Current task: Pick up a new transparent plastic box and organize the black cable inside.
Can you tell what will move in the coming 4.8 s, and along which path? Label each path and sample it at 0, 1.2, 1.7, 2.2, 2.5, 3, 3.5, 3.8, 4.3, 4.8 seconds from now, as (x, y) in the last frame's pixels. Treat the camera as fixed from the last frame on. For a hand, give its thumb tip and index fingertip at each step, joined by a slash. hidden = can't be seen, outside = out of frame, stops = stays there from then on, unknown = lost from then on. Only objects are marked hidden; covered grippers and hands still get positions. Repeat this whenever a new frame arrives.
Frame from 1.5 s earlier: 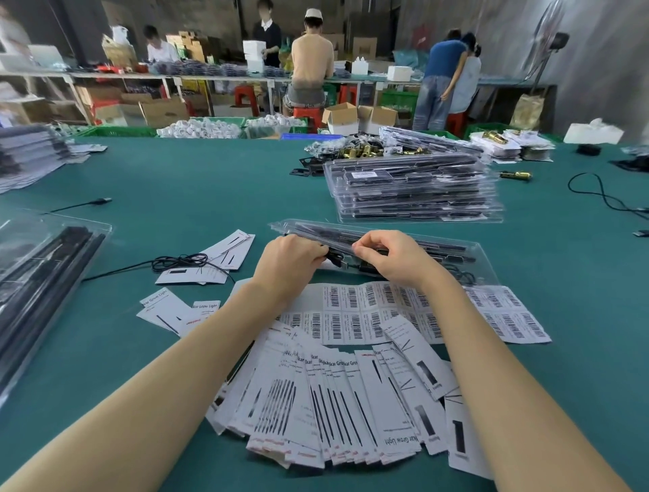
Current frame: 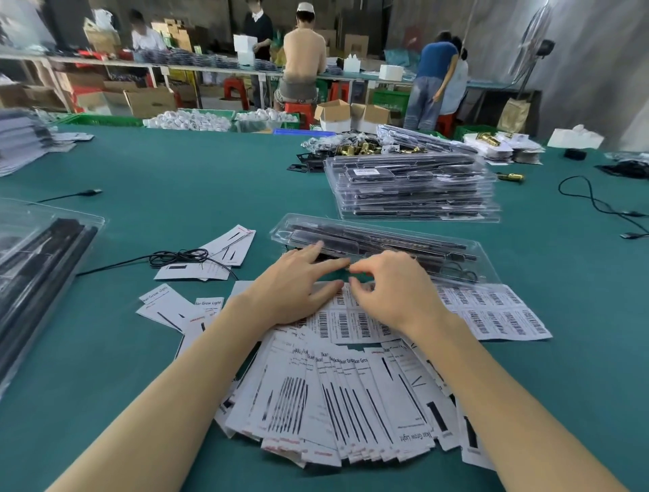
black cable with inline controller: (340, 258) (332, 257) (331, 259) (319, 258) (319, 258) (317, 259) (317, 256) (319, 257) (326, 256) (330, 257)
left hand: (340, 280)/(350, 254) (320, 264)/(332, 241) (321, 263)/(337, 248) (300, 251)/(302, 254) (290, 251)/(289, 266) (287, 255)/(300, 250) (299, 265)/(303, 248) (308, 268)/(320, 235) (339, 275)/(340, 248) (342, 280)/(343, 255)
right hand: (350, 274)/(345, 269) (325, 283)/(339, 255) (326, 286)/(337, 247) (327, 280)/(333, 245) (328, 280)/(334, 246) (328, 280)/(332, 247) (323, 274)/(329, 242) (326, 276)/(324, 245) (335, 285)/(348, 249) (348, 288)/(365, 249)

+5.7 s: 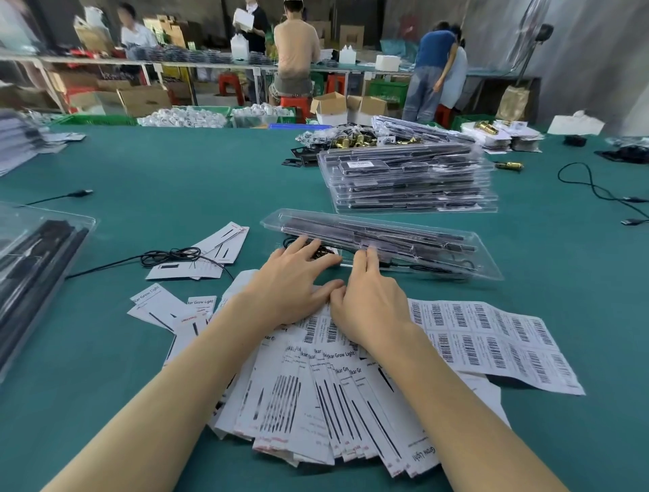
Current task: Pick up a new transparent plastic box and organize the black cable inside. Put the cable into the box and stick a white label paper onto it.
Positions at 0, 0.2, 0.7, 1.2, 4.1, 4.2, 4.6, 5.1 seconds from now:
white printed label card: (184, 270) (184, 270) (184, 270) (184, 270) (240, 189) (277, 207) (329, 246) (321, 246)
left hand: (341, 276)/(342, 253) (340, 275)/(343, 250) (338, 277)/(334, 240) (336, 279)/(322, 247) (332, 281)/(319, 256) (338, 281)/(321, 253) (342, 281)/(323, 245) (340, 280)/(314, 255)
right hand: (343, 281)/(364, 248) (341, 278)/(358, 241) (342, 278)/(365, 246) (342, 285)/(356, 269) (263, 183)/(253, 172) (298, 202)/(288, 190) (348, 247)/(338, 241) (352, 244)/(344, 236)

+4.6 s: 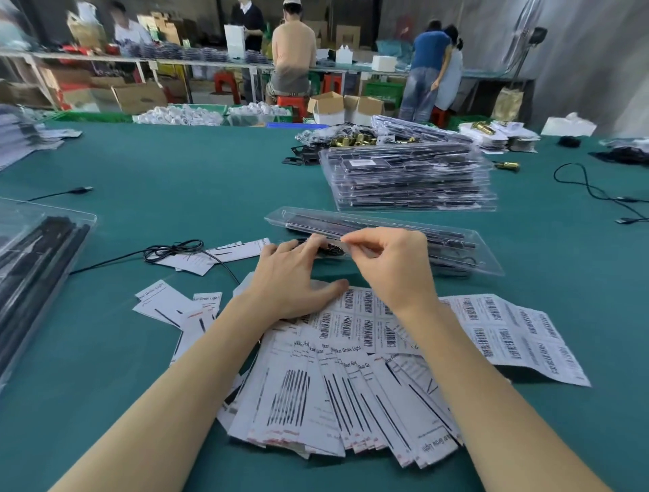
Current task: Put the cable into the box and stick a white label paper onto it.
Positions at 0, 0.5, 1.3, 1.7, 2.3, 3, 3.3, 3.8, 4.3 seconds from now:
black cable with inline controller: (333, 251) (332, 252) (382, 260) (307, 251) (371, 260) stops
white printed label card: (337, 241) (328, 242) (310, 237) (316, 240) (320, 244) (318, 241) stops
left hand: (346, 277)/(327, 242) (344, 276)/(317, 252) (329, 285)/(320, 264) (297, 262)/(294, 247) (303, 262)/(311, 240) (310, 261)/(320, 240) (319, 260)/(320, 245) (320, 275)/(315, 231) (305, 275)/(309, 238)
right hand: (352, 243)/(343, 237) (356, 241)/(348, 233) (328, 260)/(315, 250) (318, 264)/(313, 244) (296, 271)/(309, 247) (311, 278)/(308, 253) (331, 260)/(318, 261) (332, 251)/(317, 236) (336, 244)/(323, 235)

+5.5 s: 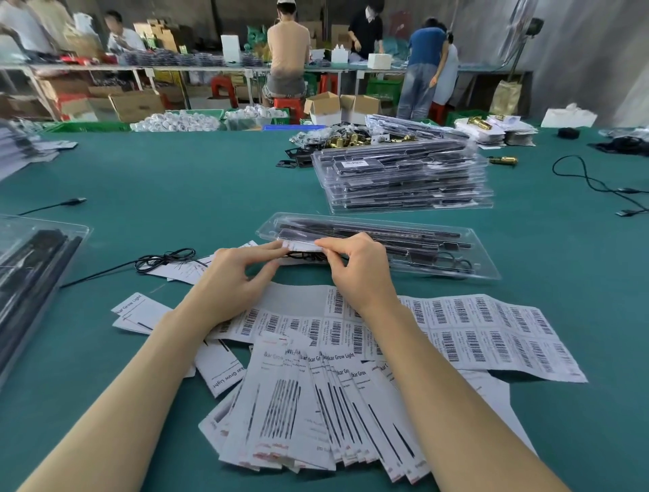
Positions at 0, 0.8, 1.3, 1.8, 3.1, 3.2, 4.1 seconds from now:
black cable with inline controller: (309, 257) (329, 262) (344, 262) (359, 262) (368, 255) (368, 254) hidden
white printed label card: (303, 246) (306, 250) (315, 250) (316, 251) (342, 242) (341, 241) hidden
left hand: (279, 263)/(292, 248) (273, 256)/(276, 252) (287, 246)/(278, 250) (294, 245)/(273, 248) (326, 255)/(327, 249) (331, 248)/(327, 246) (329, 247)/(329, 243)
right hand: (329, 246)/(319, 236) (326, 260)/(316, 250) (350, 267)/(348, 262) (340, 268)/(345, 263) (347, 254)/(350, 255) (345, 251)/(349, 253) (350, 248)/(344, 236)

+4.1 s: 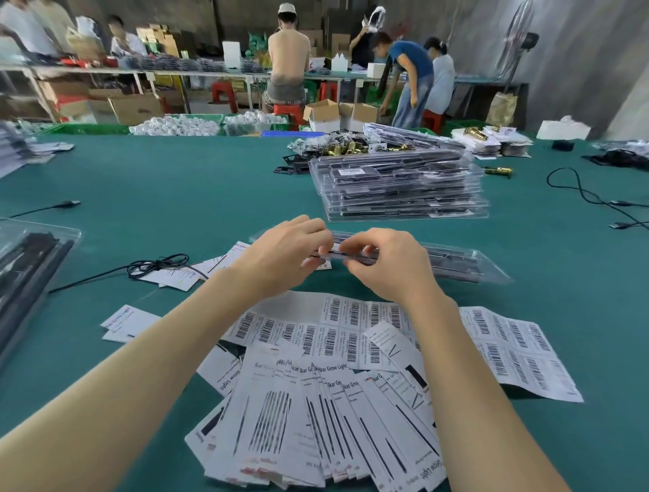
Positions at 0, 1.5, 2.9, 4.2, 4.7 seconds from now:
clear plastic box with black rods: (380, 258) (363, 235) (353, 196) (335, 225) (315, 223)
black cable with inline controller: hidden (348, 265) (347, 229) (338, 230) (315, 226)
white printed label card: hidden (296, 245) (286, 216) (281, 222) (262, 223)
left hand: (324, 257)/(323, 253) (252, 239)/(247, 232) (252, 208)/(262, 206) (265, 205)/(267, 215) (265, 214)/(248, 218)
right hand: (345, 258)/(338, 245) (360, 244)/(351, 253) (350, 220)/(348, 220) (431, 228)/(420, 233) (424, 216)/(416, 229)

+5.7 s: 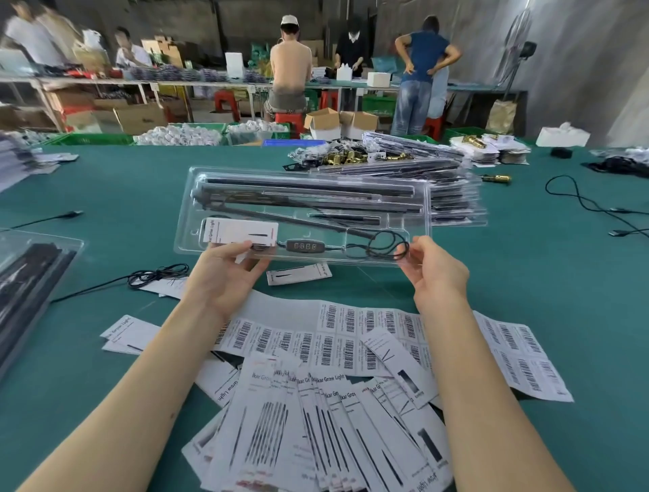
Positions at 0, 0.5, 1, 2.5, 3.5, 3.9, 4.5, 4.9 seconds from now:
clear plastic box with black rods: (304, 215) (301, 235) (301, 240) (332, 219) (353, 218) (350, 250) (353, 259) (345, 255)
black cable with inline controller: (305, 246) hidden hidden (306, 188) (367, 225) (364, 257) hidden hidden
barcode sticker sheet: (385, 327) (385, 327) (385, 327) (385, 327) (385, 327) (385, 327) (382, 332) (372, 321)
left hand: (256, 244)/(246, 229) (269, 228)/(237, 235) (271, 228)/(240, 238) (254, 215)/(257, 223) (288, 246)/(284, 241) (265, 249)/(261, 256) (285, 255)/(283, 251) (321, 276)/(325, 284)
right hand: (407, 250)/(410, 244) (409, 226)/(406, 231) (403, 222)/(400, 235) (309, 166)/(303, 177) (382, 198)/(373, 214) (364, 252)/(361, 257) (323, 324)/(325, 308) (318, 297)/(317, 293)

